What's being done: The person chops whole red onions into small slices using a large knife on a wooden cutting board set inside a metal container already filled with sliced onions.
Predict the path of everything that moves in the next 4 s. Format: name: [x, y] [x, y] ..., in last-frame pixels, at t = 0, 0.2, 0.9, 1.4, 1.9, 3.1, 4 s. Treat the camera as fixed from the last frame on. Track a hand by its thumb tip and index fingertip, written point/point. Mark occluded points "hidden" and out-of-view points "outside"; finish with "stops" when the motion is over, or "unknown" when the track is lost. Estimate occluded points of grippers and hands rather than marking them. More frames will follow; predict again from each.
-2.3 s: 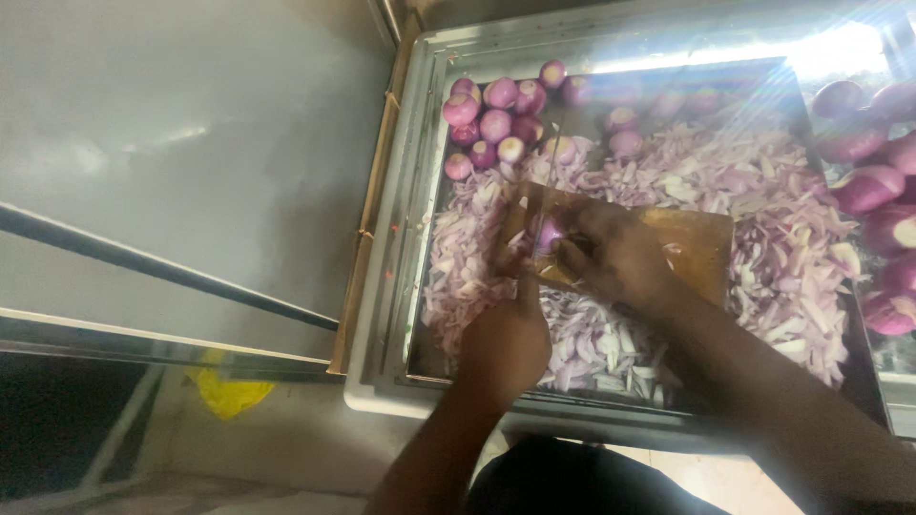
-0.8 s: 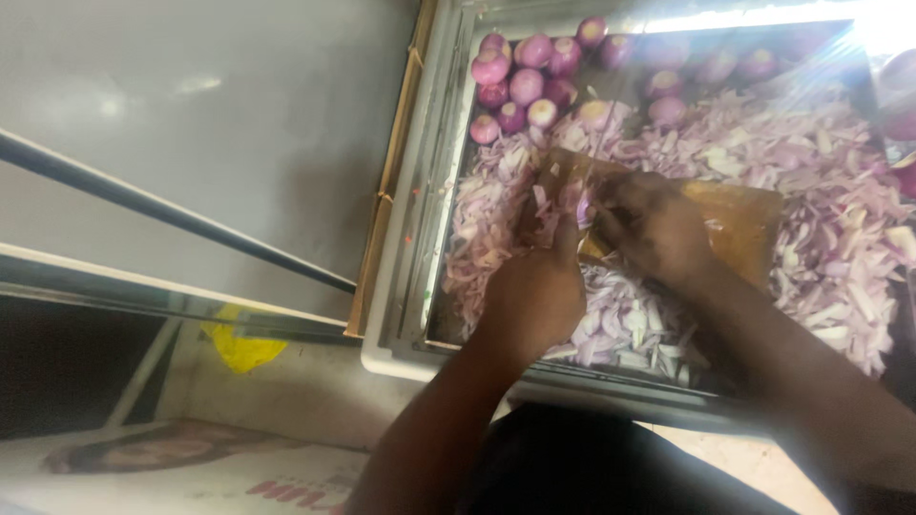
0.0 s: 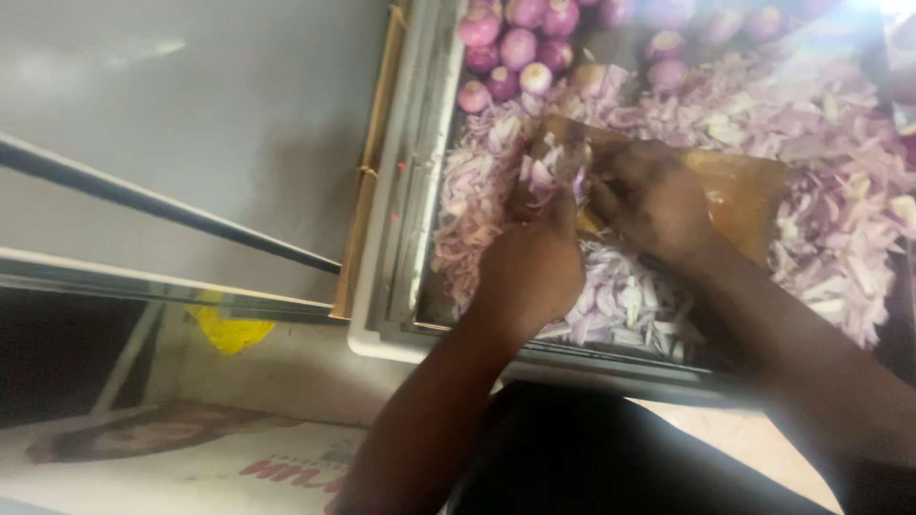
red onion half: [582, 183] [586, 187] [587, 179] [589, 168] [594, 170] [584, 173] [605, 169]
right hand: [593, 189]/[596, 172] [594, 191]/[600, 172] [596, 189]/[600, 178] [593, 190]/[596, 176] [591, 189]/[598, 177] [592, 211]/[599, 157] [596, 192]/[608, 183]

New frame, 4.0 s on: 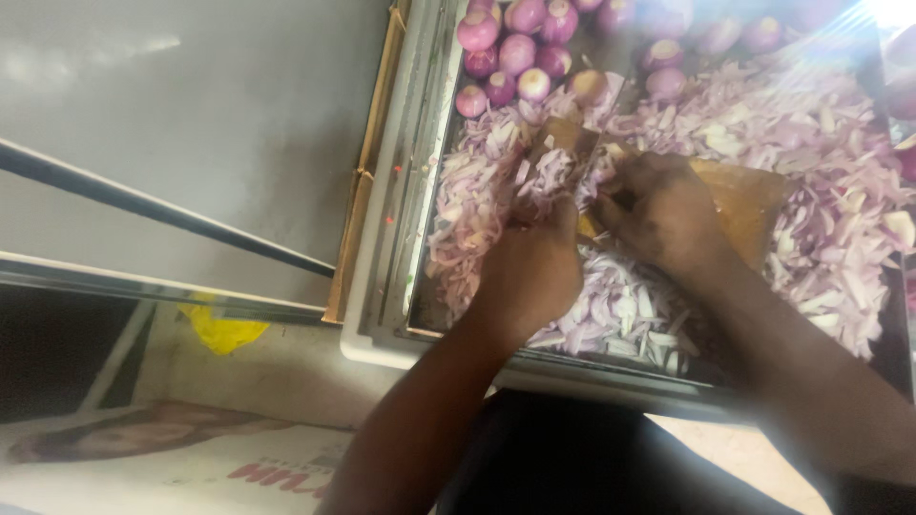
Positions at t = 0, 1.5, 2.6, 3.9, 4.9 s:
large knife with blue handle: [578, 179] [600, 180] [459, 142] [480, 176] [476, 149]
peeled red onion: [663, 56] [663, 56] [663, 56] hidden [590, 256]
left hand: [567, 245]/[565, 197] [585, 240]/[588, 193] [484, 264]/[471, 239] [490, 287]/[478, 252] [490, 275]/[477, 244]
right hand: [594, 200]/[606, 191] [612, 205]/[621, 197] [578, 215]/[570, 181] [580, 44]/[583, 55] [596, 264]/[577, 235]

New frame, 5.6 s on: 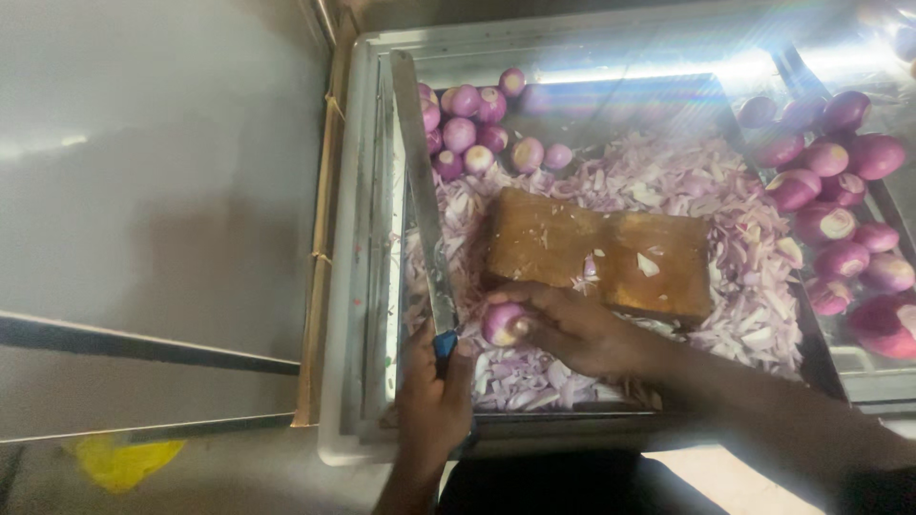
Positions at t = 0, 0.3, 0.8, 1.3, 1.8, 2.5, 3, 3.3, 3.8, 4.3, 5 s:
large knife with blue handle: [429, 229] [431, 234] [439, 232] [449, 228] [512, 230] [519, 226] [522, 233] [520, 217] [525, 215] [524, 218] [522, 245]
peeled red onion: [504, 323] [626, 250] [576, 277] [533, 234] [534, 238] stops
left hand: [467, 346]/[448, 316] [467, 347]/[455, 321] [474, 346]/[448, 313] [480, 350]/[446, 315] [511, 334]/[490, 256] [517, 331]/[495, 278] [523, 349]/[502, 295] [521, 313]/[504, 269] [528, 304]/[508, 259] [525, 317]/[502, 268] [520, 364]/[499, 312]
right hand: [516, 332]/[496, 301] [618, 272]/[624, 230] [581, 281]/[574, 257] [538, 239]/[538, 218] [540, 259]/[533, 220] [543, 252]/[537, 218] [540, 253]/[541, 222] [541, 251]/[541, 223] [543, 249]/[544, 224] stops

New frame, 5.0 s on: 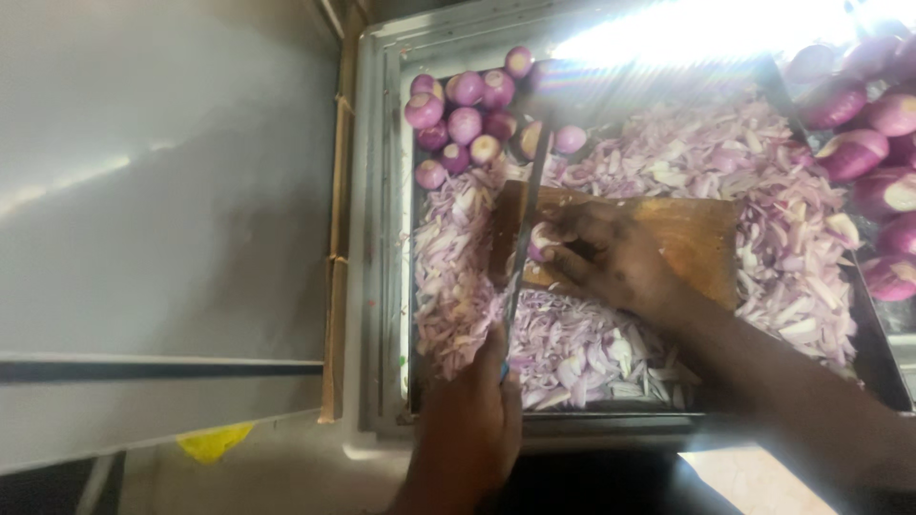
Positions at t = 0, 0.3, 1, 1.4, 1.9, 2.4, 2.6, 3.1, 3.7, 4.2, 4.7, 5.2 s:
large knife with blue handle: [521, 250] [533, 217] [526, 261] [526, 232] [527, 254] [530, 234] [522, 290] [526, 238] [533, 230] [530, 235] [536, 232] [527, 269]
left hand: [516, 378]/[496, 322] [536, 313]/[517, 258] [535, 371]/[507, 313] [532, 336]/[509, 280] [535, 366]/[512, 307] [541, 344]/[517, 286] [532, 399]/[505, 342] [536, 344]/[513, 283] [545, 337]/[521, 278] [544, 344]/[516, 285] [545, 337]/[522, 283] [538, 393]/[511, 333]

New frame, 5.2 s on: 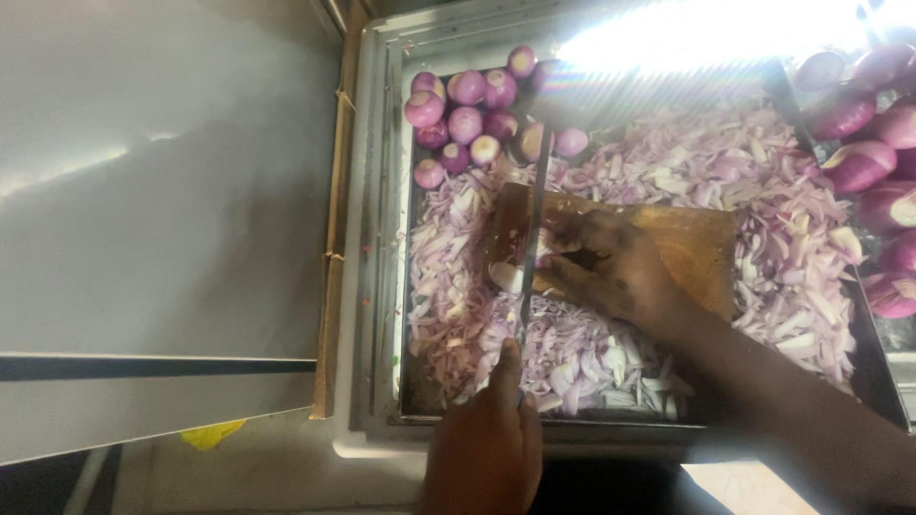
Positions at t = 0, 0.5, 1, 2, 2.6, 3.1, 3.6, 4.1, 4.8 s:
large knife with blue handle: [528, 275] [531, 241] [541, 235] [537, 244] [541, 243] [538, 237] [537, 249] [549, 231] [464, 263]
left hand: [534, 400]/[509, 338] [538, 348]/[515, 289] [548, 345]/[524, 288] [542, 347]/[521, 289] [548, 344]/[524, 286] [547, 338]/[521, 280] [536, 358]/[517, 299] [550, 338]/[533, 280] [485, 372]/[454, 326]

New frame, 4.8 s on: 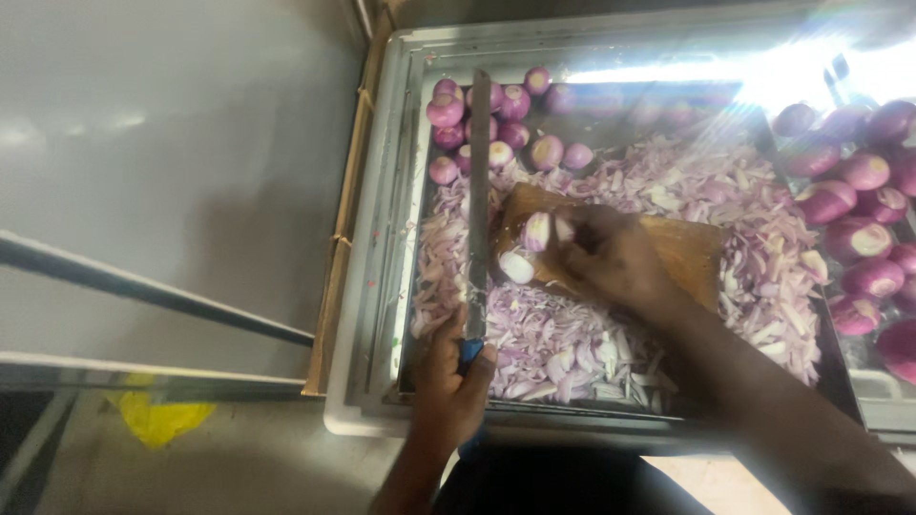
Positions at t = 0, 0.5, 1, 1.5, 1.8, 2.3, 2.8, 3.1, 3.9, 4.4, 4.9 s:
large knife with blue handle: [478, 246] [476, 244] [469, 247] [476, 244] [477, 247] [476, 249] [481, 252] [486, 252] [506, 249] [521, 243] [524, 239]
peeled red onion: [544, 230] [538, 232] [536, 232] [553, 231] [554, 232] [523, 242] [537, 236] [542, 238] [534, 232] [540, 236] [546, 237]
left hand: [489, 350]/[463, 304] [487, 354]/[465, 310] [482, 352]/[461, 306] [485, 350]/[464, 303] [486, 347]/[467, 304] [486, 346]/[467, 301] [490, 348]/[469, 304] [491, 350]/[472, 304] [497, 355]/[491, 301] [512, 331]/[505, 283] [520, 323]/[514, 279]
right hand: [556, 245]/[554, 230] [667, 281]/[651, 256] [538, 241]/[523, 225] [563, 259]/[545, 225] [547, 245]/[547, 217] [514, 255]/[525, 236] [535, 256]/[532, 235] [538, 254]/[530, 236] [547, 252]/[549, 230] [552, 252]/[555, 230] [557, 253]/[562, 223]

